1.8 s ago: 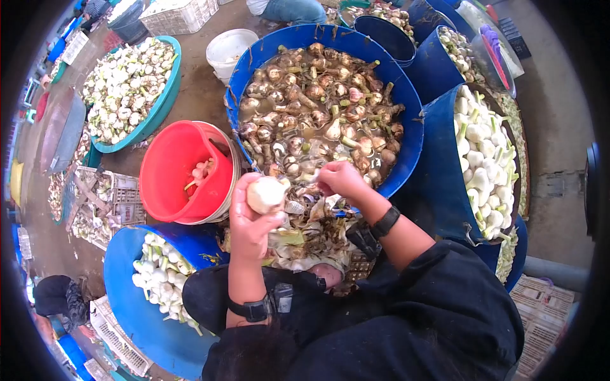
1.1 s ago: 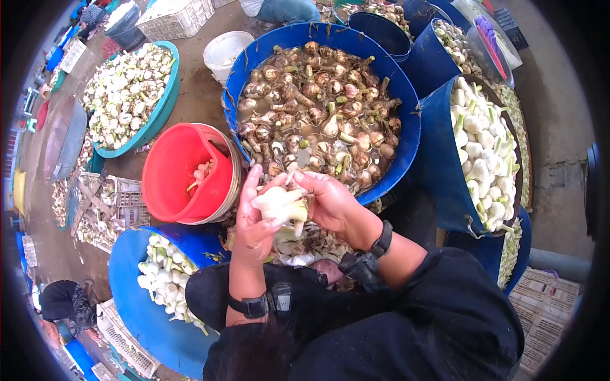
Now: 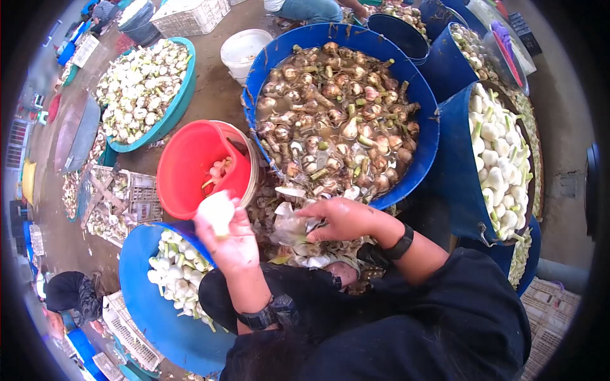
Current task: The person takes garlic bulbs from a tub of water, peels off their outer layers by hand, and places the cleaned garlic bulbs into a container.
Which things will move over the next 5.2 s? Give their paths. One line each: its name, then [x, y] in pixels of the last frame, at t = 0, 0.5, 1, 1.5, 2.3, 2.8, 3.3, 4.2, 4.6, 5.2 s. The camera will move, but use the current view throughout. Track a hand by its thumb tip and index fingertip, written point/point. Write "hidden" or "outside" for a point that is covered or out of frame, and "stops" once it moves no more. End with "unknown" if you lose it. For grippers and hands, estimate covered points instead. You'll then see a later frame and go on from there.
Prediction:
garlic bulb: [216, 211] [162, 263] hidden hidden hidden hidden hidden hidden hidden hidden
garlic bulb: hidden hidden [322, 160] [293, 193] [311, 181] [283, 196] [316, 206] [298, 202] [144, 261] hidden
left hand: [193, 218]/[208, 197] [155, 281]/[170, 247] [289, 175]/[276, 171] [302, 199]/[286, 170] [313, 204]/[286, 165] [302, 204]/[281, 176] [327, 227]/[320, 194] [306, 212]/[300, 191] [155, 263]/[149, 253] [322, 190]/[296, 163]
right hand: [307, 217]/[304, 209] [283, 146]/[296, 136] [329, 167]/[318, 148] [311, 185]/[318, 187] [333, 185]/[332, 190] [337, 197]/[343, 204] [337, 188]/[341, 185] [327, 175]/[310, 173] [327, 168]/[324, 161] [315, 163]/[311, 151]

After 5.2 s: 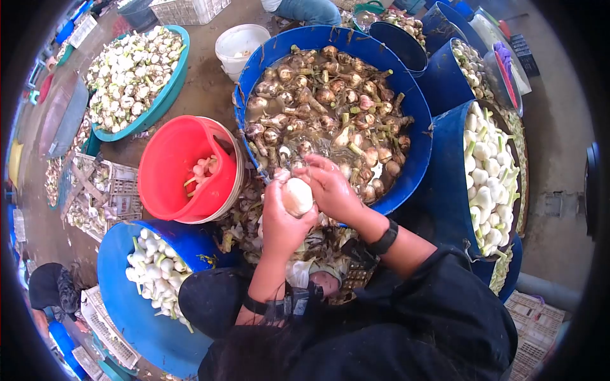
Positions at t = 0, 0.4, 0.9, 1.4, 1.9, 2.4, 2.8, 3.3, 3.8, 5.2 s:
garlic bulb: [296, 196] [295, 209] [311, 211] [273, 215] [208, 260] hidden hidden hidden hidden hidden
garlic bulb: hidden hidden hidden hidden hidden hidden [286, 211] [305, 213] [311, 210] hidden
left hand: [313, 203]/[288, 173] [302, 205]/[303, 195] [319, 222]/[311, 193] [243, 198]/[265, 193] [167, 230]/[182, 239] [251, 202]/[235, 192] [288, 192]/[280, 184] [312, 211]/[309, 197] [312, 224]/[311, 204] [268, 183]/[274, 181]
right hand: [307, 174]/[303, 161] [314, 216]/[321, 215] [321, 189]/[319, 201] [420, 203]/[410, 187] [283, 243]/[284, 235] [334, 175]/[331, 167] [303, 196]/[296, 184] [314, 207]/[315, 213] [324, 192]/[318, 200] [290, 199]/[287, 186]

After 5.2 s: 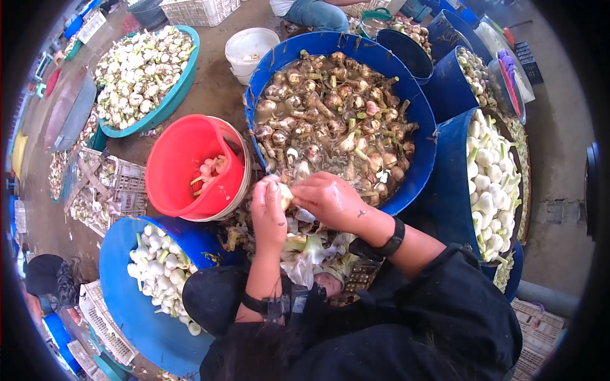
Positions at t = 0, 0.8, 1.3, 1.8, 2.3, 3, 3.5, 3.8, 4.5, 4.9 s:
garlic bulb: [281, 196] [311, 199] [259, 193] [264, 203] hidden hidden hidden hidden hidden hidden
garlic bulb: hidden hidden hidden hidden hidden [293, 204] [296, 204] [300, 203] [270, 191] [218, 225]
left hand: [278, 182]/[283, 180] [313, 210]/[311, 188] [241, 189]/[252, 184] [245, 190]/[256, 196] [175, 236]/[186, 233] [296, 189]/[299, 186] [306, 195]/[305, 190] [292, 190]/[301, 185] [250, 192]/[264, 184] [200, 214]/[215, 215]
right hand: [299, 197]/[296, 185] [319, 186]/[318, 194] [401, 201]/[382, 187] [317, 242]/[318, 232] [331, 163]/[326, 155] [310, 215]/[315, 216] [314, 219]/[320, 220] [314, 199]/[306, 215] [355, 219]/[335, 205] [335, 249]/[328, 241]

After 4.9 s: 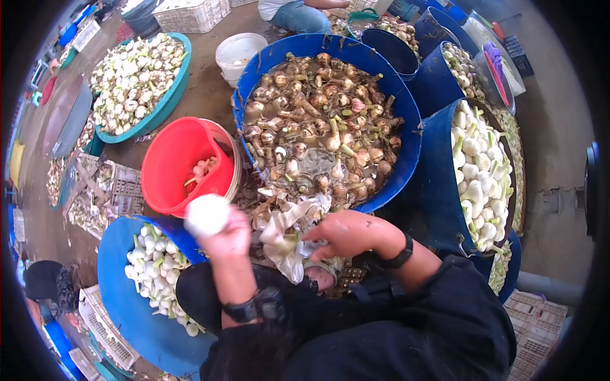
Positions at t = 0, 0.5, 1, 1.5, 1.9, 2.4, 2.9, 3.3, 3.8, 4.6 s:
garlic bulb: hidden [327, 175] [281, 194] [296, 200] [264, 175] [194, 175] [192, 170] stops
garlic bulb: hidden hidden hidden hidden hidden hidden [316, 149] [271, 189] [274, 184] [256, 179]
left hand: [190, 205]/[203, 206] [283, 178]/[268, 171] [285, 180]/[279, 182] [298, 203]/[292, 177] [246, 179]/[251, 174] [171, 192]/[196, 169] [247, 161]/[251, 160] [277, 170]/[273, 172] [272, 171]/[275, 170] [238, 179]/[248, 178]
right hand: [317, 235]/[311, 228] [328, 172]/[333, 170] [293, 207]/[300, 209] [305, 182]/[303, 190] [320, 210]/[309, 207] [310, 204]/[307, 197] [324, 155]/[328, 152] [291, 203]/[300, 201] [292, 182]/[291, 195] [396, 172]/[381, 162]

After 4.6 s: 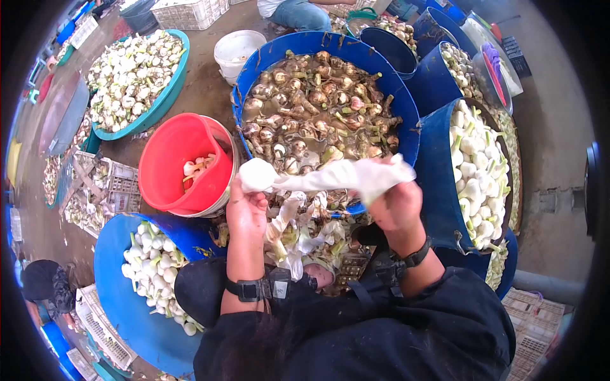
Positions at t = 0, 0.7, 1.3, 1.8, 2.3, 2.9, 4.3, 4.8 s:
garlic bulb: hidden hidden hidden [277, 180] [287, 185] [298, 180] [244, 187] [289, 182]
left hand: [239, 175]/[248, 174] [211, 168]/[229, 161] [274, 164]/[274, 165] [261, 167]/[267, 162] [276, 168]/[287, 172] [295, 186]/[293, 169] [223, 177]/[230, 177] [257, 176]/[265, 178]
right hand: [399, 169]/[384, 159] [324, 156]/[324, 157] [342, 176]/[337, 172] [291, 167]/[287, 160] [299, 182]/[299, 192] [316, 171]/[304, 176] [318, 190]/[313, 183] [316, 165]/[311, 161]

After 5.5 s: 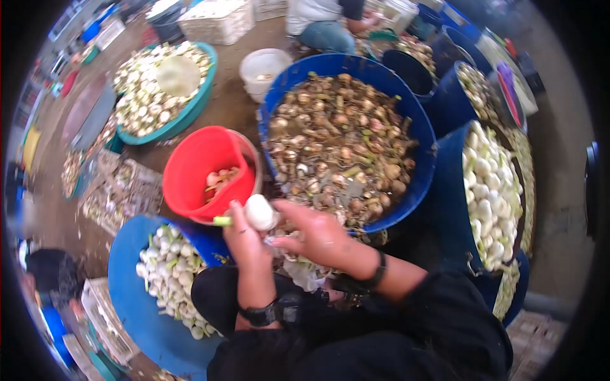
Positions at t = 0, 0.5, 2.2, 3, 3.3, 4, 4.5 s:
garlic bulb: hidden hidden hidden hidden [332, 168] [330, 187] [295, 197]
left hand: [232, 199]/[246, 196] [269, 186]/[254, 185] [265, 190]/[269, 183] [237, 190]/[250, 193] [288, 181]/[291, 186] [301, 185]/[296, 183] [307, 191]/[304, 191]
right hand: [276, 236]/[279, 205] [340, 187]/[343, 182] [347, 201]/[339, 192] [338, 154]/[334, 147] [339, 168]/[344, 170] [330, 180]/[329, 176] [316, 212]/[321, 208]

